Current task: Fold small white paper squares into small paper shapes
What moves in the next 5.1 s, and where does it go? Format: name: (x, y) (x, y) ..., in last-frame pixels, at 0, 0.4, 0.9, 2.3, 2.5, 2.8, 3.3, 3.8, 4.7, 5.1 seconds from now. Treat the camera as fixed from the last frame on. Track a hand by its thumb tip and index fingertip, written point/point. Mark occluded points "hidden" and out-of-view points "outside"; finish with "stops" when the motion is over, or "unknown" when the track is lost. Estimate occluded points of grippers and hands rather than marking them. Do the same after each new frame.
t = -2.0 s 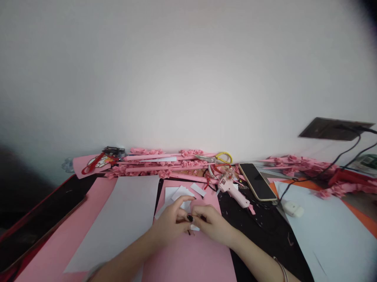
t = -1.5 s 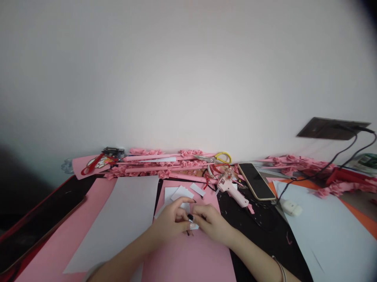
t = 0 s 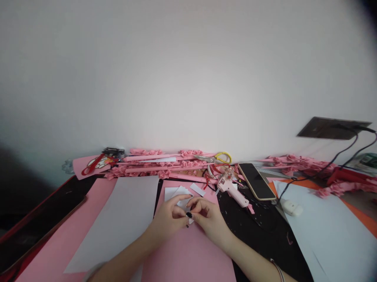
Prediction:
small folded white paper: (190, 219) (191, 216) (190, 217) (190, 213) (189, 216) (192, 216) (189, 209) (189, 208) (185, 206) (190, 215)
left hand: (190, 219)/(191, 197) (192, 215)/(189, 194) (193, 216)/(187, 192) (191, 217)/(188, 221) (188, 223)/(186, 225) (190, 221)/(190, 220) (190, 208)/(195, 208) (188, 205)/(193, 208) (188, 203)/(191, 206) (193, 216)/(191, 221)
right hand: (188, 214)/(194, 219) (200, 200)/(189, 213) (203, 203)/(189, 218) (197, 210)/(198, 217) (192, 219)/(198, 224) (196, 209)/(198, 218) (195, 208)/(198, 218) (197, 206)/(187, 204) (195, 215)/(184, 202) (196, 210)/(193, 213)

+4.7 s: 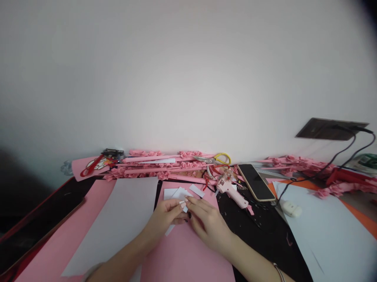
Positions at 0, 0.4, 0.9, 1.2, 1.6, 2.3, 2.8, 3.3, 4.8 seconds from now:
small folded white paper: (184, 207) (189, 217) (192, 217) (191, 220) (190, 218) (189, 215) (191, 220) (190, 218) (192, 220)
left hand: (187, 204)/(190, 207) (193, 217)/(191, 222) (193, 220)/(191, 228) (194, 220)/(190, 230) (193, 219)/(188, 227) (191, 213)/(188, 223) (194, 221)/(190, 226) (193, 219)/(189, 224) (195, 222)/(190, 228)
right hand: (194, 216)/(183, 203) (195, 212)/(192, 214) (195, 207)/(194, 214) (190, 213)/(190, 217) (195, 210)/(190, 219) (193, 212)/(188, 213) (193, 214)/(196, 224) (194, 210)/(192, 218) (195, 211)/(194, 220)

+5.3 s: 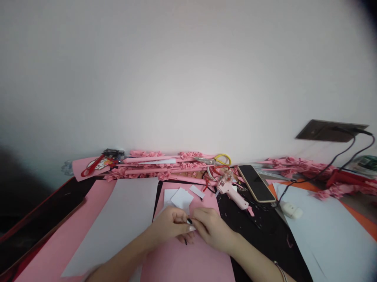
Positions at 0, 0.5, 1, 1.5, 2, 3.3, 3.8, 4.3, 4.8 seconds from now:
small folded white paper: (191, 226) (189, 213) (188, 211) (189, 209) (189, 213) (186, 208) stops
pink hot glue gun: (232, 192) (232, 192) (232, 192) (232, 192) (232, 192) (246, 177) (239, 177) (232, 188) (233, 186)
left hand: (195, 227)/(192, 232) (186, 215)/(191, 219) (188, 211)/(190, 217) (186, 209)/(192, 210) (184, 216)/(187, 221) (183, 209)/(183, 215) stops
right hand: (193, 219)/(195, 230) (200, 207)/(195, 210) (197, 212)/(194, 213) (195, 210)/(192, 216) (195, 213)/(191, 218) (248, 176)/(244, 182) (241, 184)/(240, 181) (237, 198)/(235, 186) (231, 185)/(235, 177)

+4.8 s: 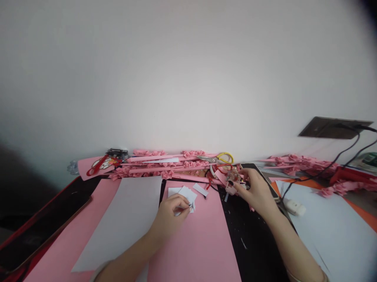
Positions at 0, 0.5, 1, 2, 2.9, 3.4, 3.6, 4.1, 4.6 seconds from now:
small folded white paper: (191, 207) (193, 209) (194, 211) (195, 211) (194, 217) stops
left hand: (187, 209)/(188, 215) (189, 211)/(189, 217) (189, 214)/(191, 220) (190, 216)/(194, 212) (191, 223)/(193, 222) (189, 224)/(193, 225) stops
right hand: (235, 182)/(239, 175) (198, 214)/(199, 208) (200, 210)/(196, 208) (200, 210)/(200, 210) (202, 216)/(200, 225) (202, 218)/(202, 225) (202, 219)/(203, 226) stops

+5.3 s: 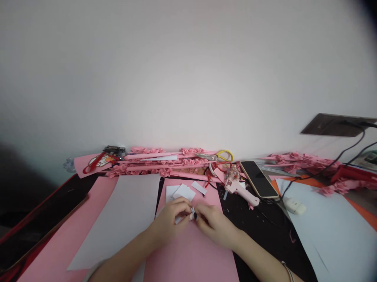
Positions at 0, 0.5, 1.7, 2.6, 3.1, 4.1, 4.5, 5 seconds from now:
right hand: (200, 218)/(202, 222) (200, 220)/(202, 225) (199, 219)/(200, 224) (199, 221)/(200, 229) (197, 214)/(199, 222) (194, 209)/(200, 227) stops

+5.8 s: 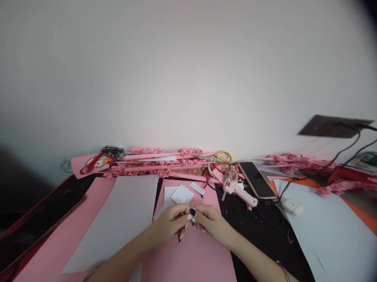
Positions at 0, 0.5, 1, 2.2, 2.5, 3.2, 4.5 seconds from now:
right hand: (192, 210)/(199, 226) (192, 209)/(199, 224) (193, 210)/(198, 227) (198, 212)/(191, 213) (196, 215)/(199, 225) (197, 212)/(200, 224) (196, 209)/(203, 223)

